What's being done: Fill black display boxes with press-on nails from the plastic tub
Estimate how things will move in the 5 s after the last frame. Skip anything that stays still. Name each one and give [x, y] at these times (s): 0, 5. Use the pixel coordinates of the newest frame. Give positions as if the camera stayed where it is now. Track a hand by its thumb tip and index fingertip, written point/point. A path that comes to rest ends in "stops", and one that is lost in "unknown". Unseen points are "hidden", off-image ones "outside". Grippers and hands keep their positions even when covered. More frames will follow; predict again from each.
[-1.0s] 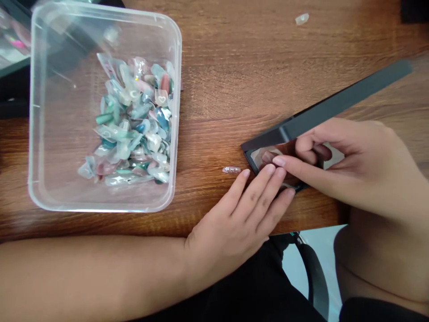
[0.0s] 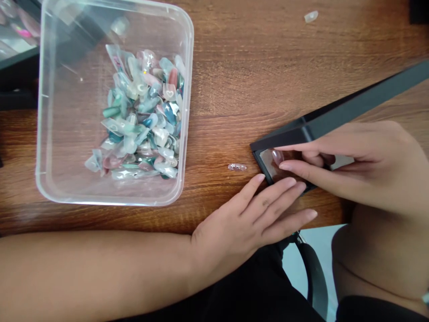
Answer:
left hand: [269, 230]/[313, 212] outside
right hand: [290, 165]/[278, 156] [284, 252]/[270, 246]

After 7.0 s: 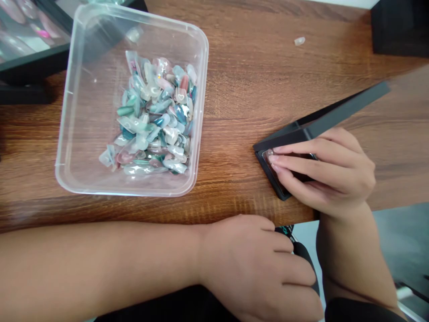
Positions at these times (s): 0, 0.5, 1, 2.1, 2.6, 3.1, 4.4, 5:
left hand: outside/[307, 299] [310, 319]/[301, 296] [308, 318]/[299, 298] [296, 305]/[306, 305] [306, 318]/[288, 294] [275, 231]/[296, 198] [265, 229]/[290, 204] [263, 220]/[288, 195]
right hand: [278, 165]/[274, 165] [279, 168]/[278, 162] [277, 169]/[278, 161] [284, 163]/[287, 149] [338, 163]/[376, 153] [176, 70]/[220, 61] unknown

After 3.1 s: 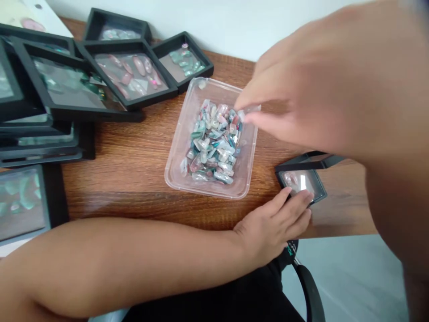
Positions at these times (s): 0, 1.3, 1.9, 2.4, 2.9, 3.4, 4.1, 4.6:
pink rhinestone press-on nail: [241, 116] hidden outside [352, 178] [316, 169] [304, 172] [303, 174] [302, 170]
left hand: [292, 240]/[310, 212] [284, 237]/[303, 218] [279, 232]/[302, 210] [277, 232]/[303, 211] [279, 234]/[305, 211] [281, 234]/[304, 212] stops

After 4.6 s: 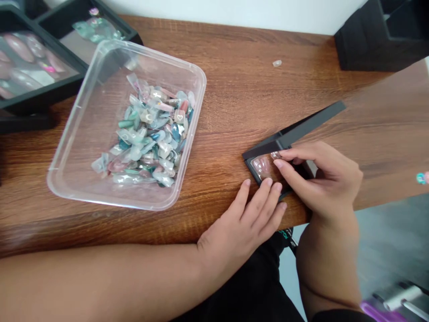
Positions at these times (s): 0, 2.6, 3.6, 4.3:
clear plastic tub of press-on nails: [131, 127] [131, 127] [145, 139] [126, 140]
pink rhinestone press-on nail: [276, 156] [273, 164] stops

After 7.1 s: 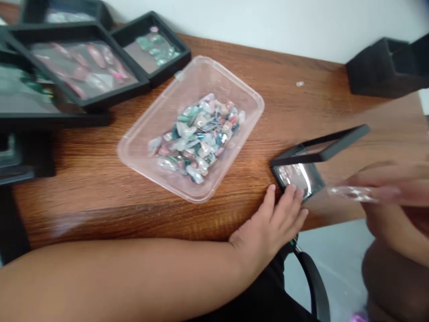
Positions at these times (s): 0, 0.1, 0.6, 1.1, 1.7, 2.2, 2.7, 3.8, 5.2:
shiny pale pink press-on nail: [353, 192] [357, 183] [312, 160] [309, 161] [309, 164] [308, 168] stops
translucent pink press-on nail: hidden hidden hidden hidden hidden hidden hidden outside [362, 220]
left hand: [287, 235]/[308, 211] [286, 234]/[308, 210] [283, 232]/[309, 209] [280, 234]/[306, 210] [284, 233]/[306, 212] [280, 229]/[303, 211] [275, 222]/[291, 211] [343, 253]/[337, 226] [334, 227]/[366, 227]
right hand: [340, 212]/[333, 204] [354, 188]/[367, 186] [314, 170]/[316, 169] [309, 166]/[309, 158] [303, 165]/[319, 173] unknown

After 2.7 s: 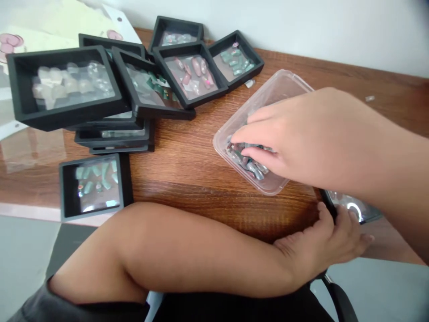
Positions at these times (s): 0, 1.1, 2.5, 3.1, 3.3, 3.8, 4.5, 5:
translucent pink press-on nail: hidden outside outside outside outside [422, 223] [425, 230] outside
left hand: [315, 232]/[335, 225] [414, 277]/[408, 248] [410, 245]/outside [410, 237]/[424, 250] [402, 232]/outside [402, 218]/[423, 218] [396, 224]/outside [421, 236]/outside

